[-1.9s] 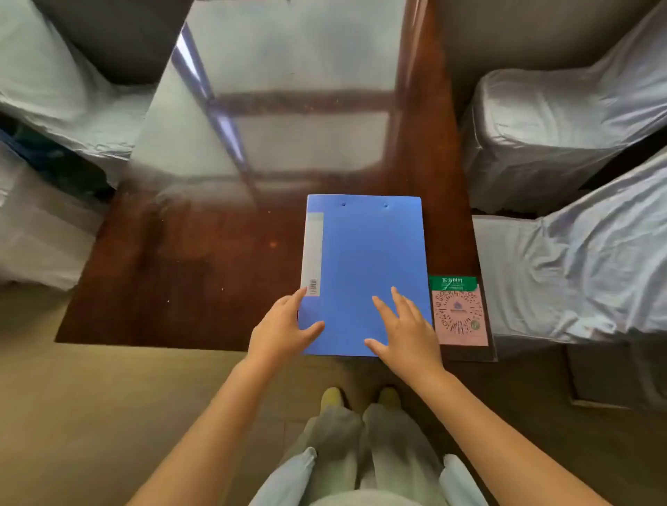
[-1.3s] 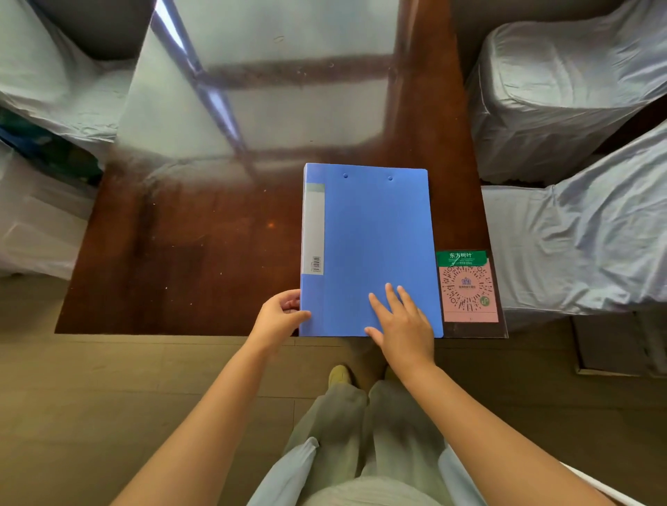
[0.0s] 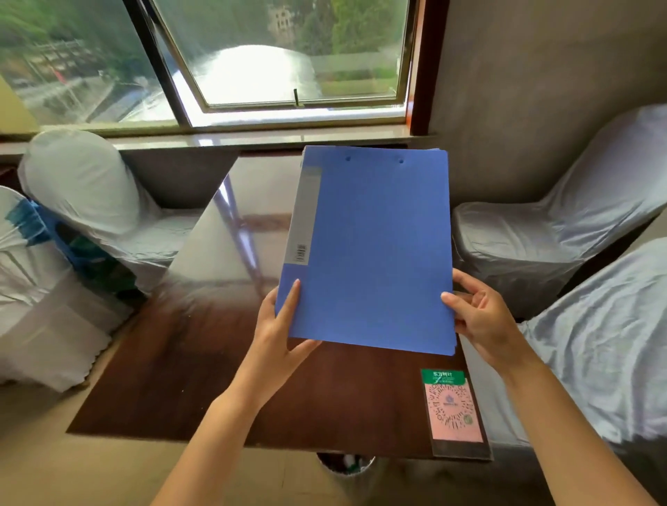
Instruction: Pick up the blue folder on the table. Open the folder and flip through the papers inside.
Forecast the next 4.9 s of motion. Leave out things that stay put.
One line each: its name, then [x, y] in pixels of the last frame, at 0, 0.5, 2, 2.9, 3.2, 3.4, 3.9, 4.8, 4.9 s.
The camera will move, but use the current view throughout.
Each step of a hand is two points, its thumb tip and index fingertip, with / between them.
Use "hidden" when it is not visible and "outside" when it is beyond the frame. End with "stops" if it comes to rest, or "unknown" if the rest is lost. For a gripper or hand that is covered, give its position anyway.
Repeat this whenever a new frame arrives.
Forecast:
blue plastic folder: [370, 246] [373, 263] [293, 235] [301, 237] [304, 233] [288, 225] [292, 224] [289, 232] [289, 231]
orange-bordered menu sheet: hidden [395, 260] [374, 217] [265, 222] [265, 222] [249, 216] [244, 221] hidden hidden
orange-bordered menu sheet: hidden hidden [433, 240] [407, 235] [409, 231] [393, 225] [388, 221] [251, 205] [256, 213]
left hand: [318, 341]/[298, 276] [295, 303]/[295, 278] [291, 330]/[279, 300] [309, 324]/[311, 308] [308, 323]/[297, 289] [293, 324]/[283, 286] [291, 323]/[281, 285] [299, 338]/[300, 297] [291, 340]/[298, 299]
right hand: [439, 293]/[433, 267] [458, 288]/[452, 256] [427, 282]/[450, 234] [252, 311]/[253, 264] [335, 264]/[336, 232] [442, 282]/[472, 216] [458, 278]/[456, 278] [277, 299]/[269, 247] [268, 315]/[263, 275]

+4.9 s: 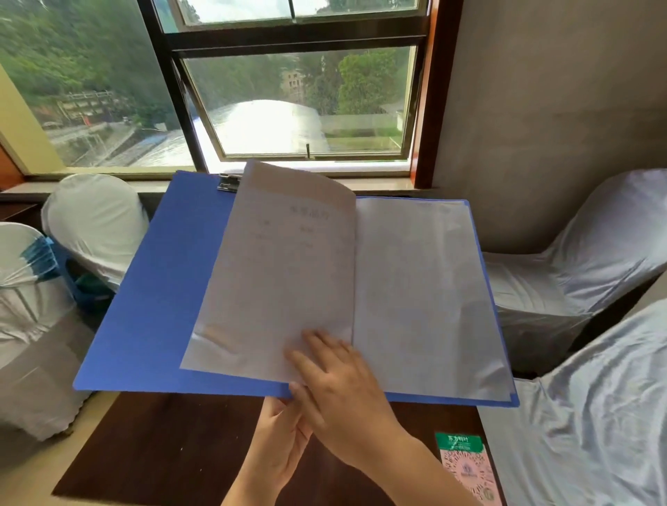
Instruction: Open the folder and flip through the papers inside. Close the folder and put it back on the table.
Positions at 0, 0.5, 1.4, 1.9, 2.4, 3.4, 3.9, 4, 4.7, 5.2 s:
blue plastic folder: [313, 290] [301, 283] [288, 285] [296, 287] [299, 280] [293, 283] [285, 275] [287, 269] [365, 291] [373, 313]
orange-bordered menu sheet: [283, 273] [265, 279] [261, 279] [265, 282] hidden hidden hidden hidden hidden hidden
drink photo menu sheet with blank back: [425, 296] [409, 282] [409, 279] [369, 266] [263, 273] [254, 277] [248, 259] [250, 250] hidden hidden
left hand: [317, 408]/[318, 358] [311, 390]/[297, 343] [302, 386]/[287, 334] [318, 391]/[296, 337] [311, 389]/[297, 338] [299, 393]/[275, 334] [271, 364]/[268, 336] unknown
right hand: [292, 378]/[285, 333] [462, 349]/[475, 284] [508, 298]/[501, 276] [353, 320]/[355, 278] [307, 371]/[299, 342] [470, 330]/[467, 301] [456, 331]/[458, 299] [463, 338]/[461, 300] [462, 320]/[444, 307] [460, 348]/[445, 339]

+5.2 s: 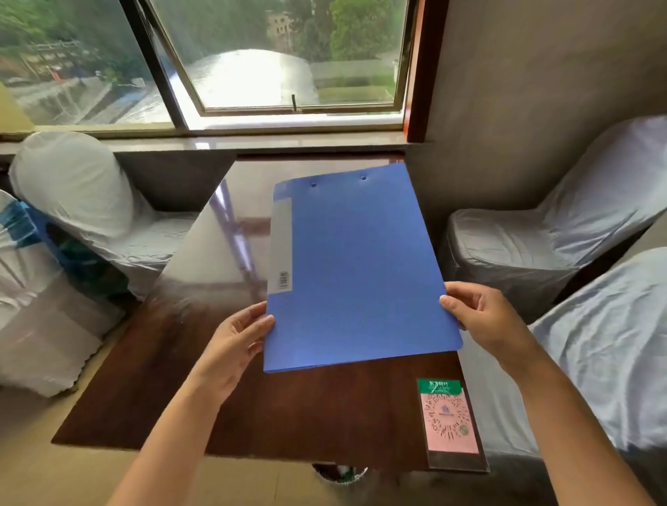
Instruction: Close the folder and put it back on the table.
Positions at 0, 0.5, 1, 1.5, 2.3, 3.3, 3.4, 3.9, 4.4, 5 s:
blue plastic folder: [354, 266] [353, 342] [351, 354] [350, 354] [356, 367] stops
left hand: [280, 319]/[280, 301] [292, 377]/[294, 364] [296, 389]/[289, 369] [319, 471]/[325, 423] [322, 470]/[332, 440] [326, 468]/[335, 442] [325, 468]/[335, 443] [325, 468]/[335, 443] [326, 469]/[334, 444] [331, 469]/[337, 445]
right hand: [439, 296]/[424, 288] [416, 378]/[416, 381] [407, 389]/[416, 389] [388, 478]/[388, 423] [408, 475]/[400, 438] [413, 475]/[404, 444] stops

